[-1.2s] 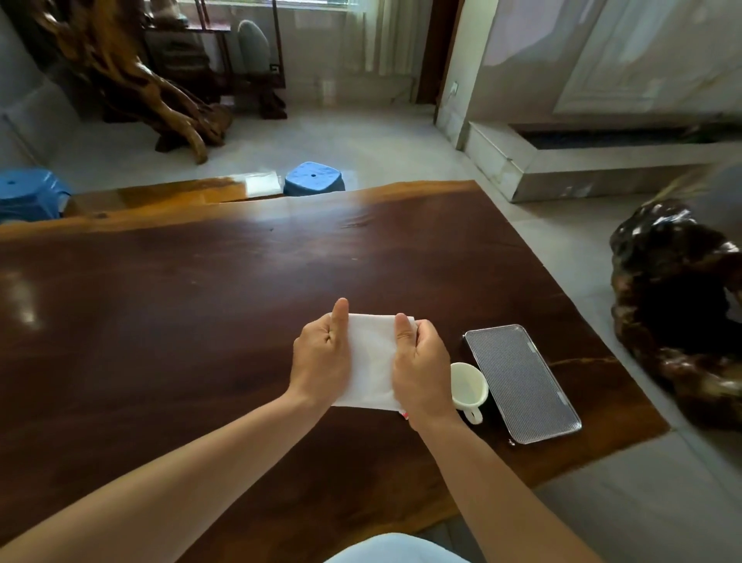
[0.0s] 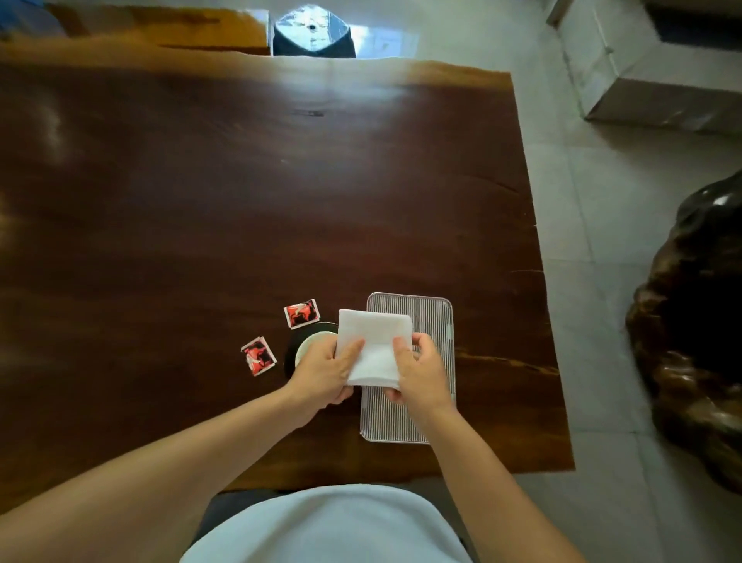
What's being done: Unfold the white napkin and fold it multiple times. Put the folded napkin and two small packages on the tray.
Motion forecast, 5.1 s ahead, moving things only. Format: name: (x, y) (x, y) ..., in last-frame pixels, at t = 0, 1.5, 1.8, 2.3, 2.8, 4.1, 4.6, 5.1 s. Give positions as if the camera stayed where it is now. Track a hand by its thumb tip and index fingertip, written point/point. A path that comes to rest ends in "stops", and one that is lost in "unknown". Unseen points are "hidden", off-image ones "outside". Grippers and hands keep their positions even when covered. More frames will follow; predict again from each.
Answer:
white napkin: (374, 346) (413, 323) stops
small red and black packet: (259, 355) (259, 355) (259, 355) (259, 355) (260, 354) (313, 286) (352, 289) (384, 327)
small red and black packet: (301, 313) (301, 313) (301, 313) (302, 313) (302, 313) (342, 274) (369, 282) (402, 326)
left hand: (362, 338)/(364, 352) (394, 332)/(391, 325) (384, 325)/(386, 329) (310, 306)/(313, 307) (260, 352)/(253, 332) (314, 288)/(320, 284) (362, 298)/(372, 303) (394, 336)/(389, 335)
right hand: (396, 337)/(395, 340) (434, 338)/(436, 323) (433, 339)/(440, 337) (423, 324)/(434, 312) (305, 309)/(300, 295) (340, 283)/(338, 271) (363, 291)/(351, 312) (388, 349)/(387, 335)

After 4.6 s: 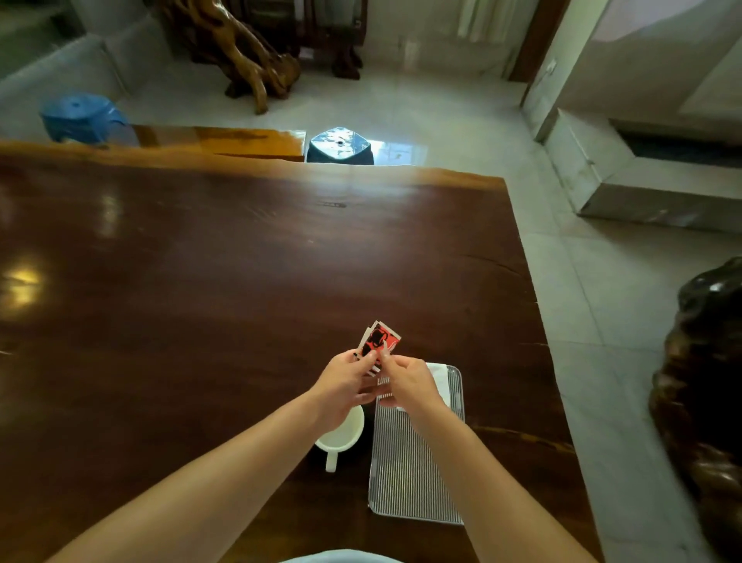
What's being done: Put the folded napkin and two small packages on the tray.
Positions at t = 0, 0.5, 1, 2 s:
small red and black packet: (368, 346) (396, 383) (406, 411) (404, 454)
small red and black packet: (383, 341) (414, 385) (456, 432) (440, 456)
left hand: (377, 354)/(385, 360) (405, 390)/(401, 390) (411, 414)/(411, 422) (399, 461)/(406, 440)
right hand: (378, 347)/(367, 367) (400, 402)/(399, 390) (452, 423)/(449, 420) (444, 466)/(440, 442)

